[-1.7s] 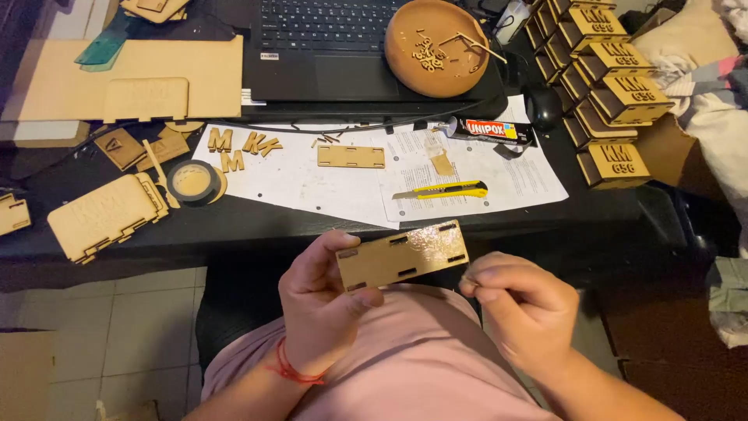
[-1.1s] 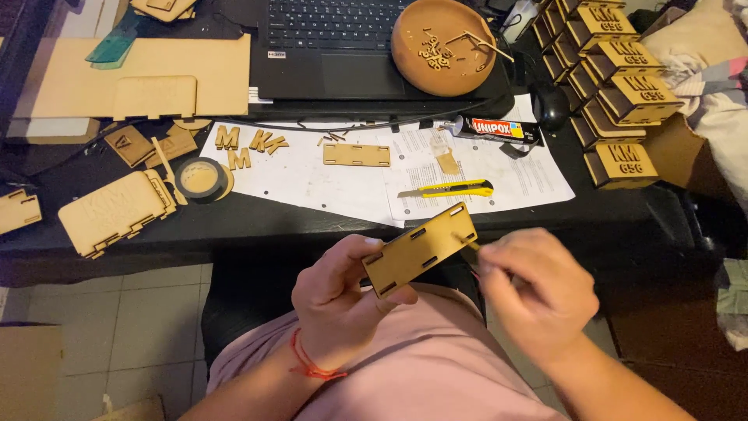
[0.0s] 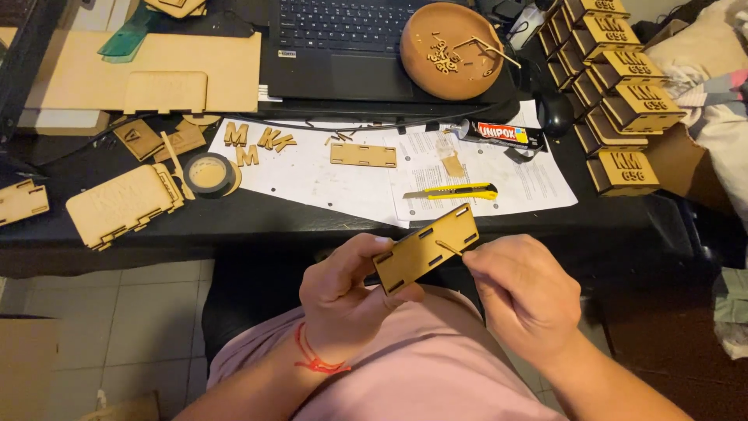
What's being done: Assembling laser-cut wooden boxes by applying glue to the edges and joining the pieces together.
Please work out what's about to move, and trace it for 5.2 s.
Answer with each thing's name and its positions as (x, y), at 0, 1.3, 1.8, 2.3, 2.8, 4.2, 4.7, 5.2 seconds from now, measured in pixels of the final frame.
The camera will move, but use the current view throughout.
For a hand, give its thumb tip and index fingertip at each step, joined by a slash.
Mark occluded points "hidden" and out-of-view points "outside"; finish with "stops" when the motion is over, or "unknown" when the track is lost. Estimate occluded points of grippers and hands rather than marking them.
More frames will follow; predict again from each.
slotted rectangular wooden panel: (425, 248) (459, 232) (457, 237) (451, 227) (467, 239) (443, 206) (434, 216) (427, 225)
thin wooden stick: (452, 249) (443, 261) (444, 263) (479, 254) (540, 238) (466, 240) (509, 217) (496, 232)
left hand: (415, 295)/(385, 245) (455, 280)/(425, 230) (450, 281)/(425, 231) (437, 282)/(406, 228) (429, 282)/(422, 213) (430, 268)/(387, 210) (413, 272)/(380, 223) (406, 271)/(373, 221)
right hand: (482, 264)/(470, 259) (471, 278)/(463, 263) (474, 279)/(463, 264) (516, 260)/(504, 258) (588, 228)/(566, 218) (489, 250)/(489, 244) (539, 223)/(535, 216) (529, 234)/(526, 216)

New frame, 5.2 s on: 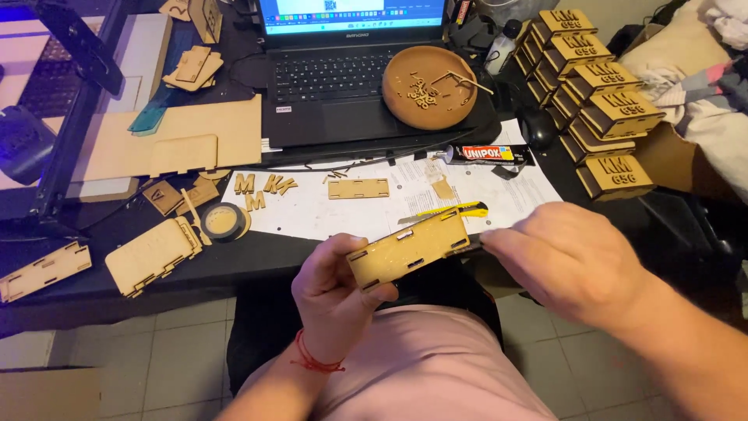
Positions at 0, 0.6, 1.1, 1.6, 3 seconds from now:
slotted rectangular wooden panel: (408, 248) (440, 272) (430, 270) (421, 266) (411, 238)
thin wooden stick: (467, 249) (392, 264) (419, 265) (453, 266) (423, 267)
left hand: (394, 292)/(360, 249) (417, 306)/(406, 264) (397, 306)/(388, 244) (394, 304)/(378, 245) (414, 294)/(364, 260)
right hand: (497, 248)/(490, 232) (424, 235)/(396, 234) (446, 237)/(418, 233) (498, 251)/(460, 235) (442, 277)/(446, 274)

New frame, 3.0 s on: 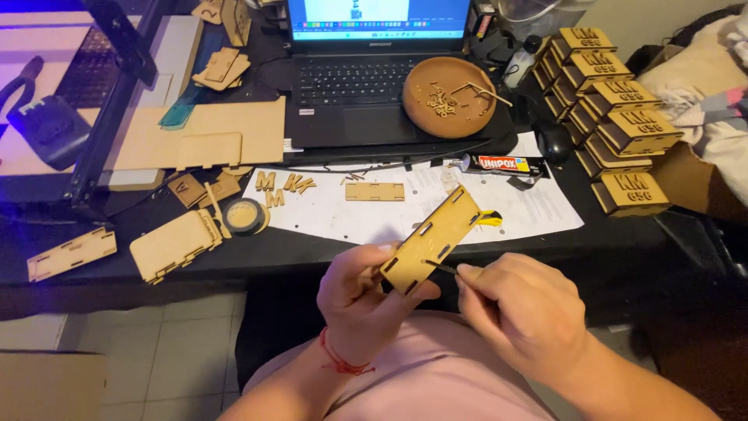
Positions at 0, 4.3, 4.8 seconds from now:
right hand: (460, 279)/(465, 276) (558, 124)/(550, 118) (521, 52)/(523, 46)

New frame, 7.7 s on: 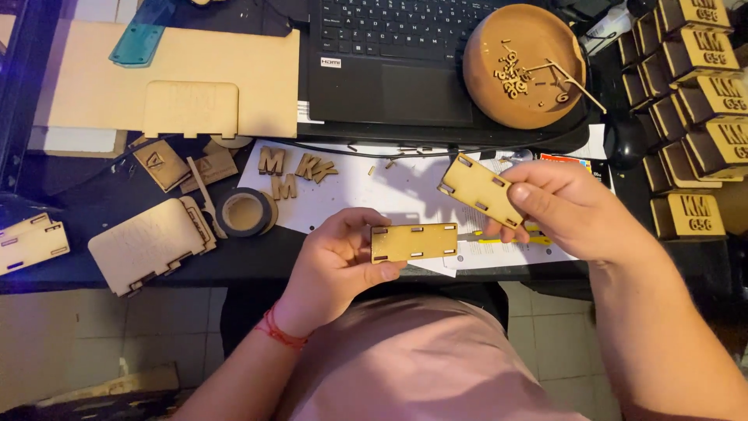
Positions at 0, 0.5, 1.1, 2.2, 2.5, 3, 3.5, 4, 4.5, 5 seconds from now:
slotted rectangular wooden panel: (414, 242) (418, 242) (436, 231) (430, 247) (439, 243) (449, 234) (452, 236) (472, 256) (491, 287) hidden
slotted rectangular wooden panel: (483, 192) (461, 230) (442, 240) (436, 246) (443, 242) (451, 242) (452, 241) (472, 261) (490, 291) (430, 304)
left hand: (398, 272)/(385, 229) (418, 264)/(403, 218) (421, 270)/(407, 222) (429, 274)/(411, 225) (415, 266)/(406, 209) (411, 257)/(414, 246) (417, 250)/(425, 247) (428, 277)/(433, 258) (449, 302)/(448, 288) (438, 299)/(443, 274)
right hand: (510, 193)/(489, 210) (494, 222)/(480, 212) (466, 229)/(460, 225) (446, 273)/(433, 223) (451, 261)/(440, 220) (498, 245)/(493, 204) (493, 240)/(494, 231) (518, 266)/(518, 249) (540, 292)/(531, 274) (467, 298)/(458, 301)

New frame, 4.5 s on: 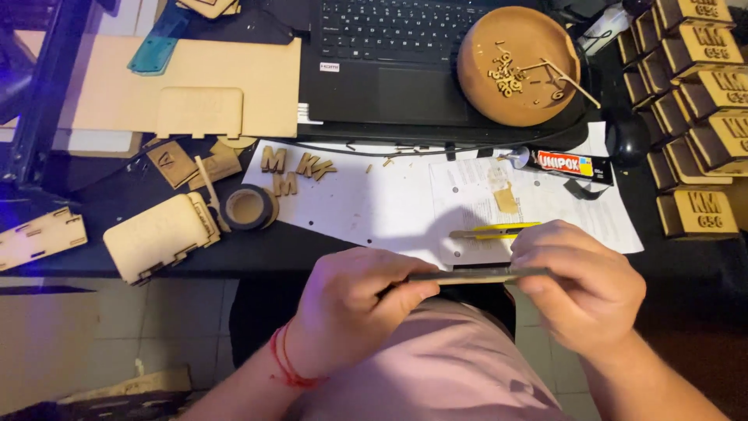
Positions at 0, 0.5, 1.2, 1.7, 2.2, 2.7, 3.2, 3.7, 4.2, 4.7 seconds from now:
slotted rectangular wooden panel: (477, 278) (423, 297) (493, 278) (490, 329) (503, 359) (498, 339) (499, 360) (497, 343) (503, 336) (494, 372)
small black sandpaper piece: (584, 191) (584, 191) (584, 191) (566, 243) (534, 339) (532, 332) (510, 310) (529, 335) (536, 309) (494, 307)
left hand: (434, 287)/(434, 274) (427, 287)/(434, 264) (526, 292)/(535, 306) (512, 326)/(516, 345) (519, 377)/(510, 399) (503, 363)/(507, 373) (505, 360)/(509, 381) (497, 376)/(505, 388) (500, 370)/(512, 376) (509, 364)/(508, 388)
right hand: (525, 278)/(519, 262) (459, 290)/(451, 294) (498, 305)/(489, 292) (590, 202)/(582, 169) (564, 400)/(526, 367) (549, 382)/(525, 349) (522, 321)/(518, 311) (549, 397)/(517, 370) (552, 376)/(523, 352) (515, 309)/(512, 300)

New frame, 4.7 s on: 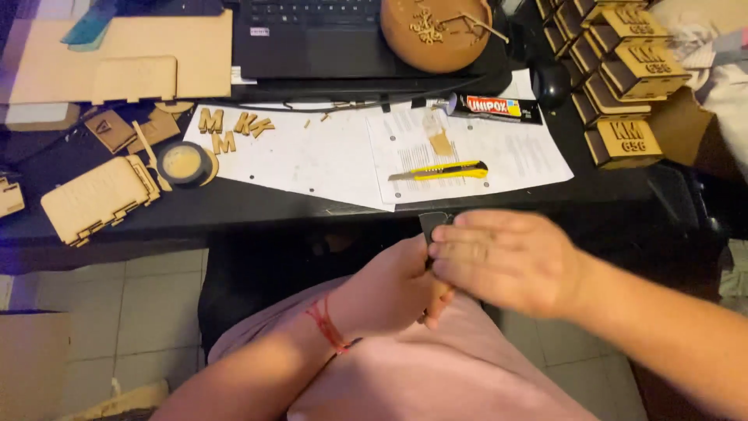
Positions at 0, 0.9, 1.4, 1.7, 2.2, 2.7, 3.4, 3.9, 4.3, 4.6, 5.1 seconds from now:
slotted rectangular wooden panel: (429, 271) (437, 238) (448, 253) (445, 246) (447, 240) (451, 251) (457, 244) (427, 219) (432, 198) (423, 203) (425, 215)
small black sandpaper piece: (434, 226) (461, 183) (484, 198) (456, 201) (461, 195) (457, 205) (484, 209) (504, 121) (512, 132) stops
left hand: (443, 263)/(441, 282) (463, 266)/(451, 284) (460, 265)/(467, 276) (452, 269)/(450, 287) (443, 258)/(439, 265) (445, 262)/(438, 267) (446, 255)/(443, 258) (443, 220)/(472, 231) (439, 188)/(479, 174) (439, 189)/(470, 200) (426, 189)/(438, 165)
right hand: (454, 225)/(451, 218) (463, 267)/(445, 251) (526, 238)/(499, 230) (486, 256)/(462, 246) (474, 265)/(453, 250) (485, 257)/(469, 248) (500, 242)/(488, 248) (513, 140)/(492, 124) (466, 246)/(449, 215) (434, 232)/(429, 246) (438, 235)/(434, 250)

